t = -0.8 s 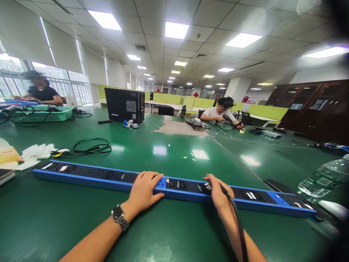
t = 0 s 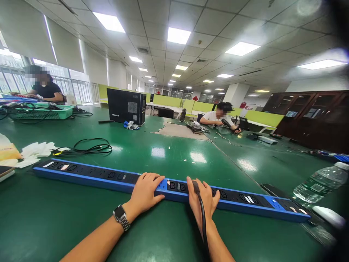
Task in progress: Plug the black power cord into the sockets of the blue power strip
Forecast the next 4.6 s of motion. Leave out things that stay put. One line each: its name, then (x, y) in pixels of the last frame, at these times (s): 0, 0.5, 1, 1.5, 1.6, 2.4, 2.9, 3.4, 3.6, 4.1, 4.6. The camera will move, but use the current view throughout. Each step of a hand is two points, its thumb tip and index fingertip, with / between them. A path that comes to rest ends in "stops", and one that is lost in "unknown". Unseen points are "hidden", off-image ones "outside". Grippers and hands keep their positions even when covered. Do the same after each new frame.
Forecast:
black power cord: (202, 209) (202, 208) (202, 207) (202, 211) (202, 210) (200, 206) (204, 205) (207, 209) (210, 208) (178, 200) (173, 193)
left hand: (162, 196)/(165, 178) (162, 195)/(165, 179) (162, 196)/(165, 179) (161, 197)/(165, 179) (161, 196)/(164, 178) (161, 196)/(165, 178) (162, 197)/(165, 179) (162, 196)/(165, 178) (162, 196)/(165, 179) (157, 193)/(162, 169) (160, 191)/(160, 164)
right hand: (187, 180)/(189, 183) (196, 176)/(192, 176) (181, 175)/(183, 184) (180, 171)/(181, 181) (185, 168)/(182, 177) (187, 184)/(191, 187) (188, 183)/(189, 185) (193, 182)/(194, 185) (194, 181)/(194, 185) (163, 176)/(166, 183) (160, 171)/(165, 178)

